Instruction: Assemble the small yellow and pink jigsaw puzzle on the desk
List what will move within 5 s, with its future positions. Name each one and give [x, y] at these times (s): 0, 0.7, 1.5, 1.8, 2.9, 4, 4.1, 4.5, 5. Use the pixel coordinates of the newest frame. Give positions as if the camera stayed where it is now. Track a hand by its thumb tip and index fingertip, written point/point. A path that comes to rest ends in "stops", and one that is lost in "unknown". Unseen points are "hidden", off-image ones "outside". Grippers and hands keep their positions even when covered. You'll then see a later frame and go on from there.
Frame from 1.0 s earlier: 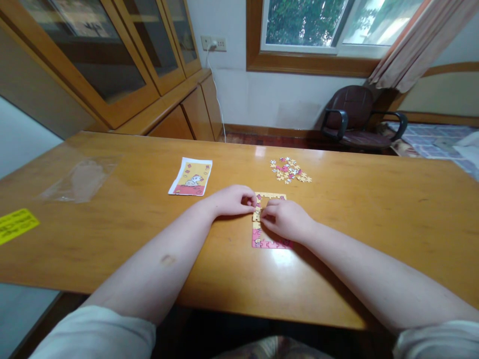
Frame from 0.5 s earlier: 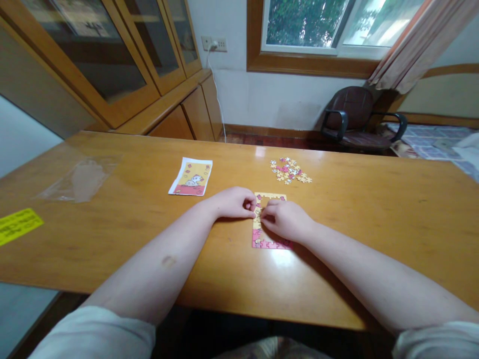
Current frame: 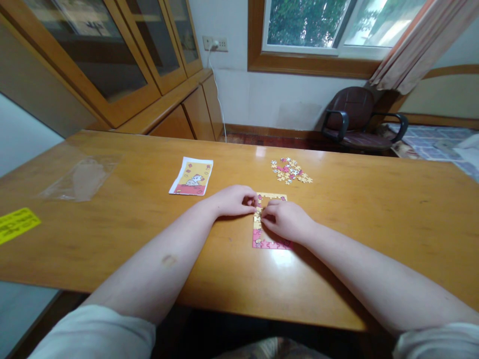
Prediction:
left hand: [255, 211]/[256, 209] [256, 214]/[257, 210] [255, 212]/[255, 211] [255, 219]/[255, 212] [262, 193]/[262, 187] [275, 183]/[273, 185] [270, 176]/[264, 184] [279, 188]/[284, 183] [277, 182]/[279, 178]
right hand: [264, 219]/[262, 221] [264, 218]/[262, 220] [261, 220]/[260, 220] [259, 224]/[259, 222] [303, 175]/[300, 176] [307, 175]/[297, 175] [305, 175]/[296, 176] [300, 177]/[294, 181] [291, 185]/[282, 186]

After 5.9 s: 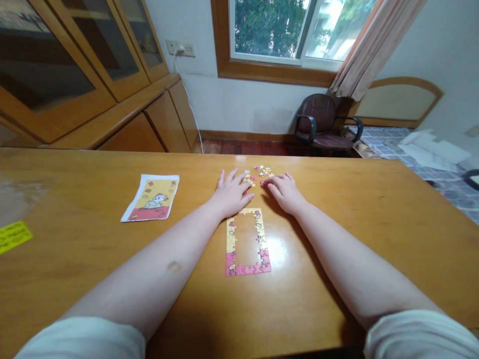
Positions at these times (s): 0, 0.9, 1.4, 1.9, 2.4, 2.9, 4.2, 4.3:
left hand: [253, 195]/[252, 186] [239, 189]/[246, 190] [234, 186]/[241, 184] [237, 186]/[244, 185] [252, 199]/[261, 197] [241, 189]/[252, 186] [229, 183]/[238, 179] [230, 183]/[238, 180]
right hand: [269, 184]/[263, 185] [263, 194]/[260, 195] [259, 172]/[255, 166] [265, 195]/[257, 190] [283, 180]/[278, 177] [284, 179]/[277, 180] [284, 186]/[279, 186] [274, 188]/[270, 184]

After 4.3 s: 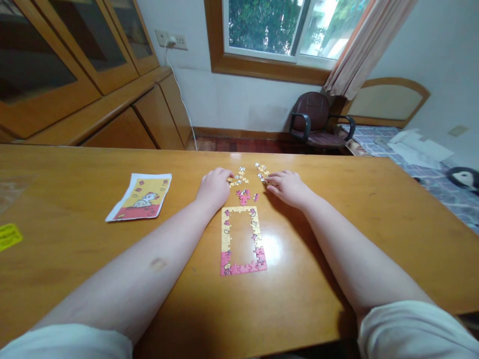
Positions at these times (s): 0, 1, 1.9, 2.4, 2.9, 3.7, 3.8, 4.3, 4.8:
left hand: [224, 181]/[233, 178] [236, 188]/[242, 182] [245, 191]/[253, 185] [243, 186]/[245, 176] [248, 187]/[249, 177] [248, 188]/[250, 177] [247, 187]/[248, 175] [243, 183]/[244, 172] [238, 189]/[245, 193]
right hand: [269, 185]/[265, 182] [270, 191]/[267, 194] [253, 175]/[247, 173] [256, 162]/[249, 164] [266, 167]/[258, 166] [269, 167]/[263, 169] [270, 166]/[264, 170] [263, 164]/[258, 170] [275, 188]/[267, 185]

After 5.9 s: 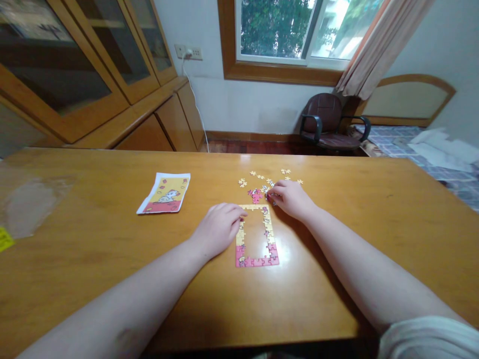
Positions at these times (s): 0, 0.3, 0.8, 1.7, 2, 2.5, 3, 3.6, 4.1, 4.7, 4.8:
pink and white puzzle piece: [257, 192] [258, 195] [259, 193] [262, 192] [261, 196] [245, 216] [246, 218] [246, 246] stops
left hand: [239, 220]/[246, 219] [236, 215]/[243, 215] [237, 216]/[244, 215] [235, 215]/[242, 216] [240, 214]/[243, 212] [242, 215]/[242, 220] [243, 218]/[242, 223] [240, 244]/[237, 243] [240, 250]/[241, 247] [240, 251]/[245, 252] [240, 250]/[243, 252]
right hand: [270, 196]/[267, 197] [265, 197]/[260, 196] [262, 193]/[259, 190] [263, 192]/[263, 191] [262, 196]/[262, 196] [249, 219]/[247, 214] [252, 221]/[250, 218] [254, 247]/[255, 249] [251, 247]/[252, 248] [251, 248]/[252, 253] [250, 248]/[251, 253]

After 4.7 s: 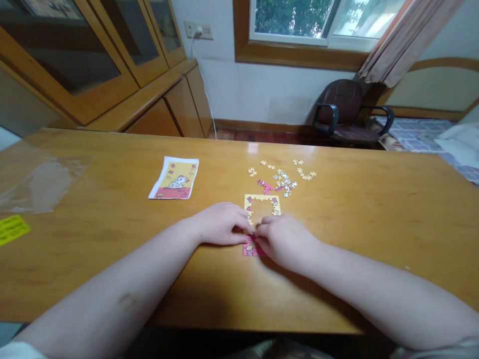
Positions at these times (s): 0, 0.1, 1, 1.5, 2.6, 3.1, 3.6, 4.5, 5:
pink and white puzzle piece: [261, 182] [261, 182] [261, 182] [261, 182] [258, 181] [259, 180] [262, 210] [263, 235] [263, 234]
left hand: [248, 239]/[253, 241] [248, 239]/[251, 241] [245, 245]/[253, 196] [246, 237]/[252, 194] [242, 197]/[246, 184] [241, 196]/[246, 183] [244, 205]/[250, 206] [247, 234]/[258, 242] [248, 236]/[259, 242]
right hand: [260, 237]/[260, 243] [258, 238]/[259, 242] [280, 188]/[277, 188] [271, 189]/[268, 180] [261, 181]/[261, 181] [259, 181]/[263, 182] [266, 213]/[266, 213] [269, 237]/[269, 235] [271, 242]/[269, 242]

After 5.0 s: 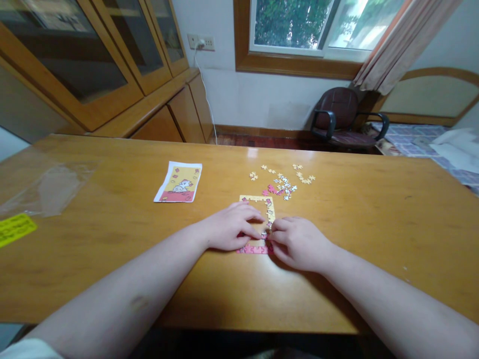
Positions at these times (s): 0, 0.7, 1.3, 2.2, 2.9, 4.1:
pink and white puzzle piece: [278, 192] [278, 192] [280, 193] [280, 205] [279, 205] [256, 235]
left hand: [250, 238]/[261, 243] [249, 238]/[264, 241] [250, 221]/[264, 217] [248, 215]/[260, 212] [248, 214]/[259, 211] [249, 217]/[255, 221]
right hand: [272, 244]/[270, 244] [273, 245]/[270, 245] [283, 201]/[280, 193] [283, 205]/[282, 205] [282, 208]/[282, 208] [261, 236]/[259, 236]

